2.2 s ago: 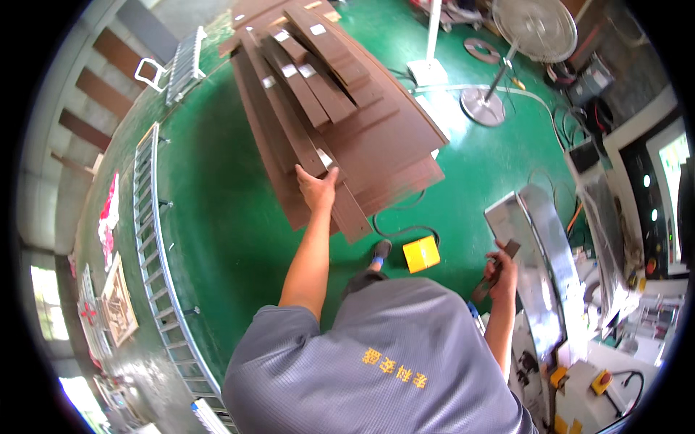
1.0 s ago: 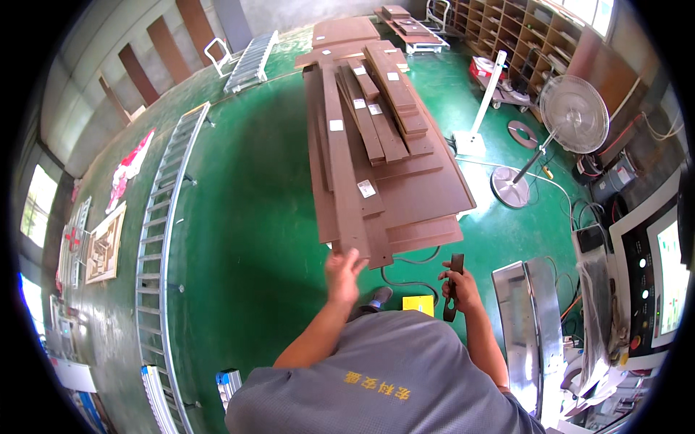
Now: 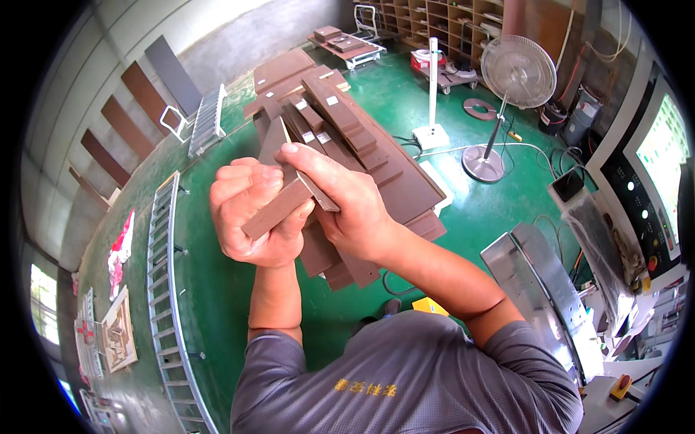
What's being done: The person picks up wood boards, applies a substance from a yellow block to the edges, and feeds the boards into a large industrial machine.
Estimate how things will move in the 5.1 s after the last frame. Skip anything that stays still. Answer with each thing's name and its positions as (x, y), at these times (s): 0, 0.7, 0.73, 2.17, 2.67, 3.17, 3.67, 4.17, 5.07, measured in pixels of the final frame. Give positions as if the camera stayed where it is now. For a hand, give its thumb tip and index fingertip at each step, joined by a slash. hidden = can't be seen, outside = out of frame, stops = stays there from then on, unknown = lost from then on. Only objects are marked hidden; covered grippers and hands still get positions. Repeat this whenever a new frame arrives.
flat metal scraper blade: (317, 192) (352, 189) (350, 185) hidden (507, 398) (524, 388) (519, 321) (505, 324) (511, 347)
long narrow brown board: (277, 157) (307, 157) (308, 157) (445, 233) (455, 271) (518, 238) (514, 290) (506, 302) (514, 330)
left hand: (324, 208)/(275, 183) (360, 205)/(316, 178) (365, 208)/(320, 181) (344, 102)/(365, 97) unknown
right hand: (312, 198)/(287, 149) (336, 196)/(323, 139) (337, 198)/(324, 138) outside (535, 395)/(529, 392) (545, 376)/(551, 367) (510, 324)/(536, 300) (493, 324)/(525, 298) (487, 333)/(539, 325)

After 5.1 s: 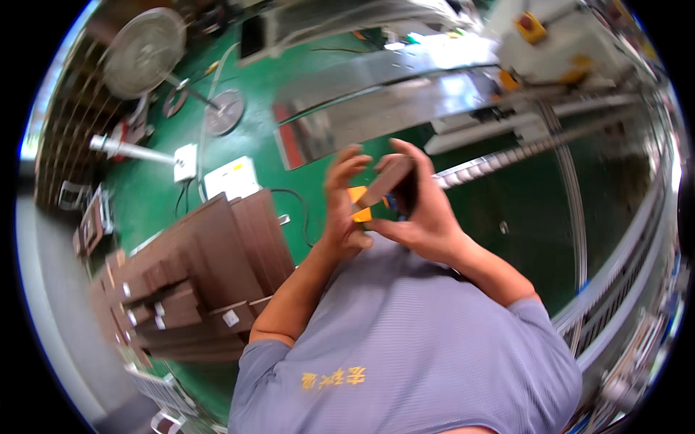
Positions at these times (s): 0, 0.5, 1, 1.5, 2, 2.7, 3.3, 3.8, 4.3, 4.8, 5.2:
flat metal scraper blade: (405, 193) hidden hidden hidden (485, 205) (394, 134) (457, 118) (379, 142) (438, 121) (413, 120) (363, 167)
long narrow brown board: (382, 184) (379, 208) (399, 204) (382, 203) (353, 138) (376, 91) (398, 82) (407, 80) (412, 86) (449, 104) (448, 89)
left hand: (381, 235)/(359, 164) (398, 213)/(402, 179) (398, 224)/(404, 192) (390, 227)/(401, 197) (311, 165)/(321, 138) (347, 119)/(350, 99) (291, 145)/(285, 117) (334, 125)/(322, 94) (204, 227)/(183, 221) (211, 332)/(216, 345) (244, 297)/(235, 327)
right hand: (373, 225)/(390, 143) (510, 240)/(490, 147) (648, 249)/(641, 205) (592, 261)/(586, 236) (499, 176)/(494, 178) (387, 110)/(412, 107) (460, 86)/(477, 88) (375, 111)/(390, 103) (441, 87)/(439, 92) (414, 92)/(412, 97) (338, 153)/(331, 153)

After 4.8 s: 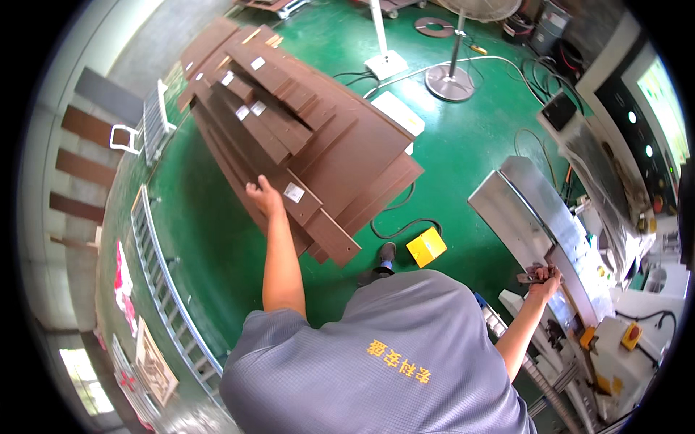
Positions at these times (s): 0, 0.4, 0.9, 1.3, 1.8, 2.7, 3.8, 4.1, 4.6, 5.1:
flat metal scraper blade: (534, 277) (493, 261) (468, 253) (456, 249) (340, 207) (413, 228) (568, 280) (565, 276) (570, 281) (576, 288)
long narrow brown board: (563, 306) (576, 305) hidden hidden hidden hidden hidden hidden hidden hidden
short brown board with label: (237, 87) (237, 87) (237, 87) (237, 87) (237, 87) (236, 85) (573, 254) (587, 263) (584, 279) (581, 281)
left hand: (265, 172)/(251, 180) (320, 194)/(282, 195) (315, 218)/(297, 217) (316, 222)/(307, 219) (321, 226)/(308, 220) (261, 89)/(247, 87) (564, 255)/(609, 232) (586, 265)/(591, 248) (583, 283)/(587, 261) (571, 285)/(583, 264)
right hand: (557, 268)/(553, 268) (499, 236)/(493, 227) (462, 232)/(455, 226) (440, 230)/(435, 226) (337, 212)/(331, 197) (395, 213)/(391, 214) (554, 278)/(581, 260) (568, 274)/(599, 260) (564, 277)/(592, 262) (567, 283)/(581, 281)

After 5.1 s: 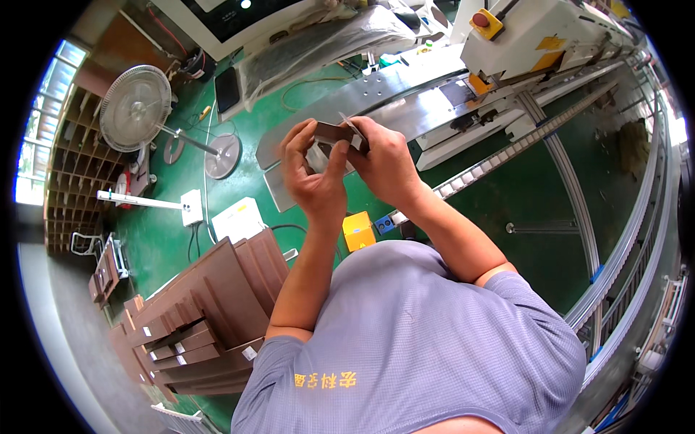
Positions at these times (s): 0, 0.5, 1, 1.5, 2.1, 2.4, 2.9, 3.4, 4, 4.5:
flat metal scraper blade: (355, 132) (410, 163) (356, 142) (358, 142) (379, 140) (410, 122) (476, 146) (474, 179) (432, 131) (464, 113)
short brown board with label: (331, 136) (340, 133) (334, 138) (334, 138) (357, 141) (393, 138) (428, 139) (402, 109) (426, 93) (439, 89)
left hand: (343, 145)/(318, 129) (243, 169)/(250, 156) (342, 139)/(331, 123) (344, 137)/(332, 124) (369, 140)/(358, 127) (407, 147)/(397, 114) (382, 162)/(384, 136) (369, 131)/(370, 111) (412, 108)/(418, 95) (389, 135)/(389, 116)
right hand: (346, 146)/(348, 125) (413, 121)/(408, 122) (357, 149)/(345, 106) (358, 150)/(340, 111) (379, 156)/(360, 115) (401, 146)/(397, 100) (481, 134)/(482, 108) (477, 169)/(475, 159) (432, 140)/(428, 138) (467, 119)/(463, 120)

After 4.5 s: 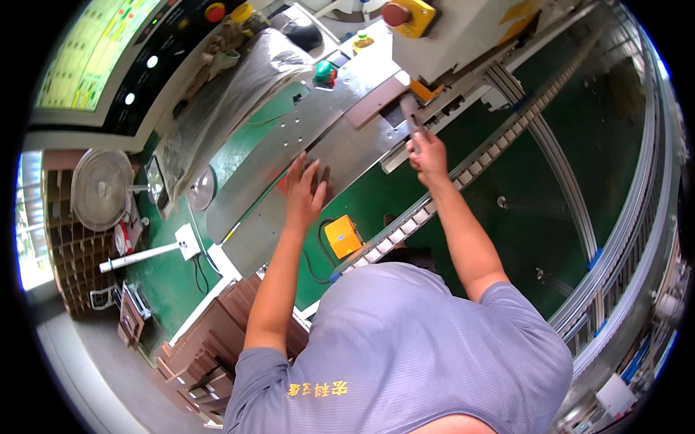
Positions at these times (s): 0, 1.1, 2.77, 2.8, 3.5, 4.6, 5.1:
flat metal scraper blade: (414, 125) (379, 175) (251, 265) (251, 263) (254, 261) (263, 254) (308, 252)
short brown board with drilled holes: (218, 381) (218, 381) (196, 430) (194, 427) (234, 278) (243, 262) (270, 236)
left hand: (323, 184)/(318, 163) (186, 360)/(194, 381) outside (187, 433)/outside (232, 278)/(214, 276) (249, 268)/(226, 261) (278, 253)/(248, 240)
right hand: (417, 132)/(414, 134) (371, 181)/(368, 165) (251, 274)/(251, 263) (250, 273)/(252, 264) (264, 261)/(225, 249) (265, 264)/(244, 244) (283, 252)/(289, 238)

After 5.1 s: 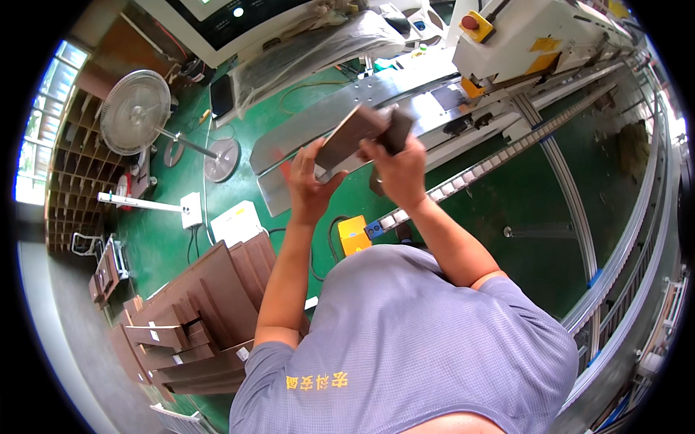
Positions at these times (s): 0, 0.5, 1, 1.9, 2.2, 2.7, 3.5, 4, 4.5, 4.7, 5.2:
flat metal scraper blade: (390, 146) (431, 149) (388, 170) (382, 130) (421, 126) (474, 131) (415, 159) (408, 141) (441, 122) (459, 117) (455, 117)
short brown board with drilled holes: (347, 139) (358, 149) (307, 145) (381, 137) (407, 130) (449, 113) (418, 92) (419, 91) (442, 77) (442, 77) hidden
left hand: (337, 171)/(320, 142) (297, 207)/(274, 174) (313, 140)/(297, 115) (380, 146)/(373, 128) (389, 165)/(383, 117) (382, 160)/(381, 139) (382, 122)/(365, 98) (383, 122)/(365, 98) (370, 142)/(349, 117) (346, 180)/(321, 161) (217, 293)/(199, 304)
right hand: (369, 140)/(376, 132) (434, 115)/(432, 120) (385, 142)/(379, 138) (376, 145)/(368, 110) (401, 140)/(401, 112) (464, 120)/(461, 107) (416, 154)/(409, 154) (407, 141)/(402, 143) (441, 121)/(438, 124) (458, 113)/(455, 118) (455, 113)/(451, 118)

